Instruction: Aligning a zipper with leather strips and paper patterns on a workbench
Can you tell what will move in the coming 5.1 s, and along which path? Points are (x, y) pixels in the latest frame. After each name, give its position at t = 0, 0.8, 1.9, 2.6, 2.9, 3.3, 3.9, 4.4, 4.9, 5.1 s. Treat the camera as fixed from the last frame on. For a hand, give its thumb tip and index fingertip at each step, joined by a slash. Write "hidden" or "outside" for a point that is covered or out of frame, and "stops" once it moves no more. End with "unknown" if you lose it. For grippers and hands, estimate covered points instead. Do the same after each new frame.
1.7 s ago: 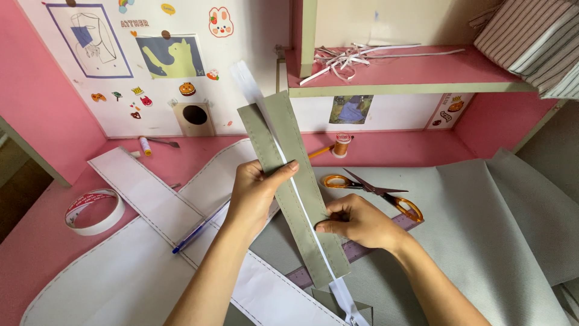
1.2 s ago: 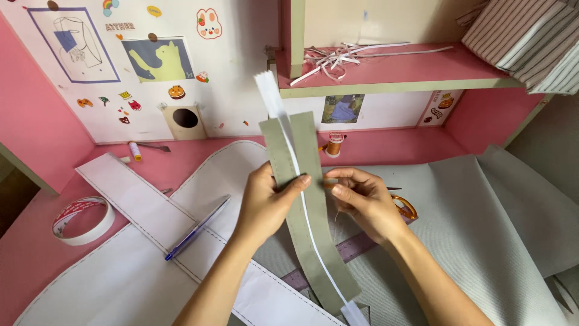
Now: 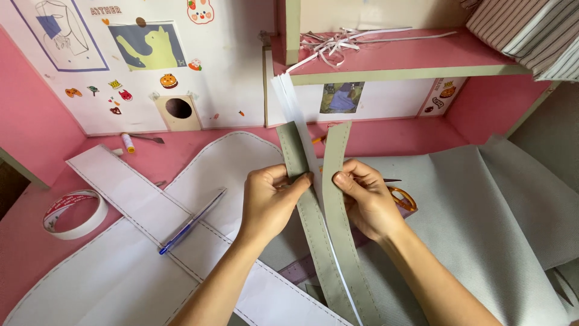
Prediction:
white zipper with olive leather strips: (325, 226) (326, 222) (327, 237) (331, 243) (330, 243) (327, 245) (325, 248) (329, 250) (333, 246) (324, 241)
left hand: (310, 179)/(309, 178) (313, 176)/(316, 179) (305, 174)/(305, 191) (314, 182)/(311, 201) (315, 184)/(311, 203) (310, 172)/(308, 190) (310, 179)/(306, 197) (312, 181)/(309, 197) (324, 175)/(323, 186) (294, 162)/(295, 172)
right hand: (334, 173)/(333, 182) (322, 170)/(324, 176) (318, 181)/(324, 191) (325, 172)/(333, 188) (325, 176)/(335, 193) (321, 183)/(332, 198) (326, 177)/(332, 194) (328, 176)/(337, 197) (326, 167)/(328, 190) (304, 195)/(315, 220)

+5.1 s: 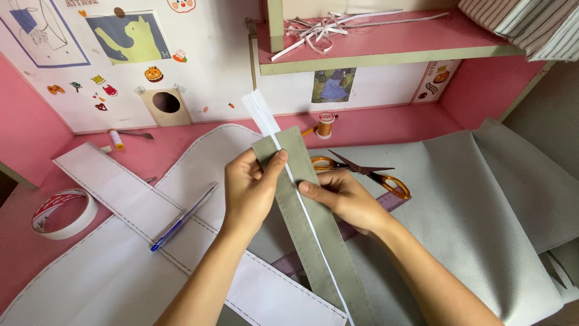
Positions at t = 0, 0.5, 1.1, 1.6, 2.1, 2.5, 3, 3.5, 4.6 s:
white zipper with olive leather strips: (314, 232) (296, 211) (274, 187) (281, 191) (290, 177) (290, 169) (282, 169) (286, 169) (301, 173)
left hand: (282, 153)/(283, 163) (248, 137)/(248, 135) (216, 132)/(215, 130) (225, 133)/(222, 136) (287, 159)/(274, 151) (291, 159)/(277, 144) (286, 158)/(268, 137) (295, 161)/(277, 139) (309, 189)/(302, 157)
right hand: (292, 186)/(304, 211) (284, 202)/(295, 217) (291, 208)/(291, 205) (296, 204)/(299, 207) (294, 191)/(297, 193) (295, 187)/(301, 194) (299, 196)/(307, 203) (295, 198)/(300, 201) (313, 190)/(305, 189)

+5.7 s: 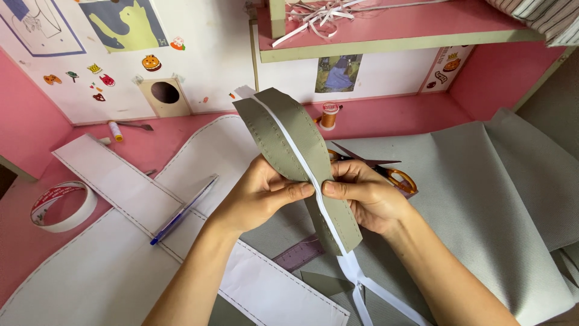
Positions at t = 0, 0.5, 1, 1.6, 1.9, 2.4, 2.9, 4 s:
white zipper with olive leather strips: (306, 168) (309, 172) (301, 176) (301, 172) (244, 163) (242, 146) (288, 155) (321, 140)
needle with tan thread: hidden hidden hidden hidden (328, 200) (311, 240) (330, 209) (332, 212)
left hand: (314, 187)/(320, 158) (309, 184)/(306, 153) (307, 154)/(297, 145) (313, 165)/(302, 163) (238, 151)/(235, 148) (238, 159)/(240, 161) (313, 197)/(287, 136) (335, 190)/(316, 118)
right hand: (323, 188)/(314, 187) (314, 178)/(306, 180) (306, 185)/(305, 189) (305, 168)/(310, 181) (331, 148)/(332, 163) (283, 238)/(275, 224) (305, 171)/(297, 172) (330, 160)/(323, 164)

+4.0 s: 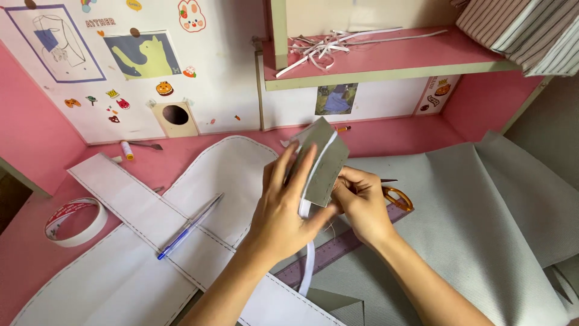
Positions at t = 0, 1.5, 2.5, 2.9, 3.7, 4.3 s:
white zipper with olive leather strips: (319, 161) (324, 276) (333, 271) (339, 272) (326, 278) (329, 271)
needle with tan thread: (331, 228) (311, 211) stops
left hand: (332, 207)/(314, 142) (219, 298)/(230, 266) (273, 300)/(283, 286) (274, 304)/(284, 288) (274, 302)/(277, 275) (275, 299)/(284, 279)
right hand: (329, 179)/(322, 183) (408, 261)/(414, 228) (401, 254)/(399, 256) (375, 289)/(380, 259) (330, 302)/(333, 288) (346, 279)/(383, 311)

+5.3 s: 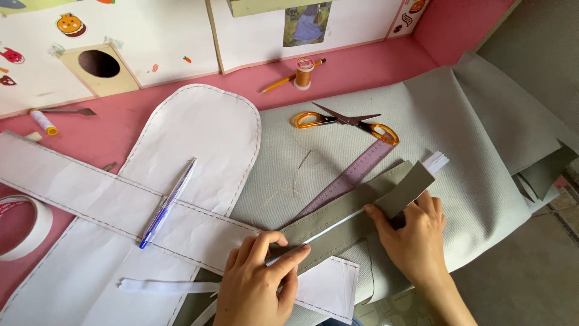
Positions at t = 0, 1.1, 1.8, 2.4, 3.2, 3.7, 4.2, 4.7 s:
left hand: (289, 268)/(308, 249) (345, 230)/(347, 224) (349, 220)/(353, 213) (344, 221)/(350, 218) (342, 221)/(346, 220) stops
right hand: (369, 211)/(389, 217) (403, 207)/(394, 208) (423, 186)/(422, 187) (414, 184)/(418, 189) (412, 183)/(420, 180) (415, 182)/(420, 186) (414, 182)/(423, 179) (425, 173)/(432, 164)

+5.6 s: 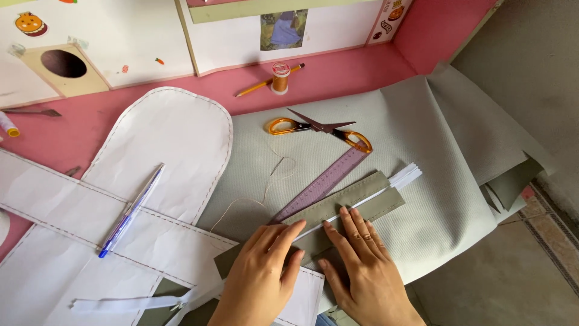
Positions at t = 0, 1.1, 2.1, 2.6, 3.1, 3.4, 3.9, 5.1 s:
white zipper with olive leather strips: (318, 226) (310, 230) (305, 228) (313, 227) (327, 225) (334, 227) (315, 235) (313, 227)
left hand: (299, 250)/(304, 222) (261, 277)/(256, 255) (257, 276)/(256, 255) (259, 279)/(258, 258) (272, 269)/(267, 250) (273, 270)/(269, 249) (271, 271)/(266, 250) (266, 268)/(271, 248)
right hand: (319, 264)/(327, 222) (281, 301)/(286, 253) (267, 322)/(272, 238) (371, 217)/(375, 177) (416, 201)/(421, 194) (450, 224)/(459, 222) (416, 239)/(426, 214) (367, 217)/(396, 245)

